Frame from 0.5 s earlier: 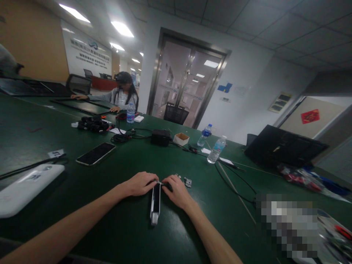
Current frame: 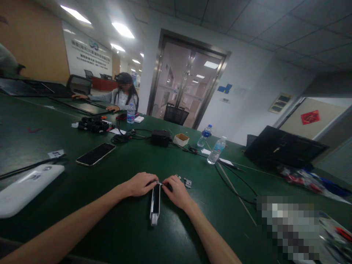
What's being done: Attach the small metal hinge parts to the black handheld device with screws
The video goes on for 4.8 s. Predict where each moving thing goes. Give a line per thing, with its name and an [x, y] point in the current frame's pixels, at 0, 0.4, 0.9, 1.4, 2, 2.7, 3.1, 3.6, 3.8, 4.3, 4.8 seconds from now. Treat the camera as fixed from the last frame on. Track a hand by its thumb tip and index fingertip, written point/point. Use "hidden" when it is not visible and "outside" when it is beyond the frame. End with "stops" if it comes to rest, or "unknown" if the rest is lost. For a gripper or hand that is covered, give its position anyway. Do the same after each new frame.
right hand: [164, 186]/[163, 186] [169, 184]/[168, 183] [187, 185]/[183, 185] [181, 186]/[180, 187] [166, 186]/[163, 185] stops

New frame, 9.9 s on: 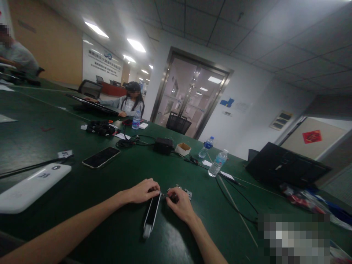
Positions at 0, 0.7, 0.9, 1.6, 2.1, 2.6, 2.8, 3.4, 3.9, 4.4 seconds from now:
left hand: [160, 193]/[160, 194] [160, 195]/[161, 194] [161, 196]/[162, 196] [157, 195]/[158, 193] [151, 193]/[152, 191] [150, 194]/[151, 192] [151, 193]/[152, 192] [151, 192]/[152, 192] [154, 193]/[154, 193] [153, 194]/[151, 194]
right hand: [169, 199]/[168, 197] [165, 196]/[164, 198] [165, 196]/[164, 198] [167, 195]/[166, 197] [168, 199]/[166, 199] [167, 198]/[165, 199] [167, 198]/[165, 199] [168, 198]/[166, 200] [167, 198]/[165, 200] [185, 190]/[180, 187]

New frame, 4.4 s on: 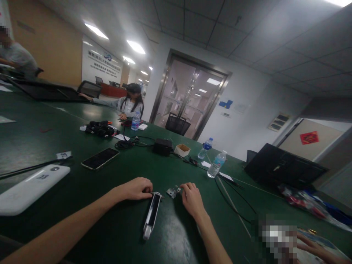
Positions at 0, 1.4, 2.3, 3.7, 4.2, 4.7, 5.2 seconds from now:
left hand: [152, 196]/[150, 195] [153, 195]/[150, 197] [160, 197]/[161, 197] [151, 197]/[151, 197] [151, 197]/[151, 197] [153, 197]/[152, 196] [155, 197]/[154, 195]
right hand: [184, 191]/[179, 188] [179, 198]/[180, 199] [164, 195]/[162, 196] [168, 201]/[167, 202] [167, 201]/[166, 201] [167, 200]/[166, 201] [181, 191]/[177, 190]

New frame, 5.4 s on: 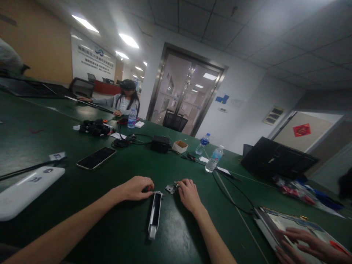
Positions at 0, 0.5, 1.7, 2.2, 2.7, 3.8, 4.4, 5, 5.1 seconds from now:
long black device with white casing: [155, 213] [155, 213] [155, 213] [155, 213] [162, 205] [154, 214] stops
left hand: [152, 194]/[152, 192] [152, 194]/[152, 192] [151, 193]/[152, 191] [156, 191]/[160, 188] [159, 194]/[162, 195] [150, 192]/[152, 192] [153, 194]/[156, 191] [151, 194]/[152, 193] [151, 194]/[153, 194]
right hand: [181, 188]/[176, 184] [178, 190]/[174, 187] [178, 191]/[177, 193] [171, 190]/[169, 192] [165, 194]/[162, 195] [167, 197]/[165, 197] [170, 195]/[169, 194] [182, 189]/[180, 188] [180, 189]/[179, 188]

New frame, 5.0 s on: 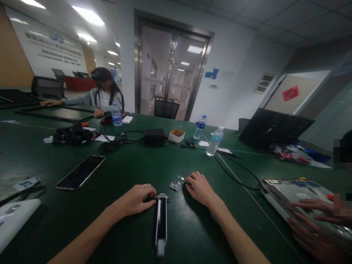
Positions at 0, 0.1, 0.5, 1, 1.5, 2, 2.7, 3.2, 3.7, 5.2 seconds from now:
left hand: [154, 201]/[156, 199] [154, 202]/[156, 199] [155, 202]/[156, 198] [155, 198]/[158, 190] [160, 199]/[163, 198] [161, 201]/[165, 198] [149, 199]/[150, 196] [153, 202]/[155, 199] [154, 200]/[156, 198] [157, 200]/[158, 199]
right hand: [187, 185]/[185, 183] [185, 185]/[184, 184] [185, 182]/[184, 184] [184, 185]/[184, 186] [165, 200]/[162, 201] [164, 199]/[165, 199] [174, 198]/[172, 200] [174, 199]/[172, 201] [174, 199]/[172, 201] [179, 189]/[176, 190]

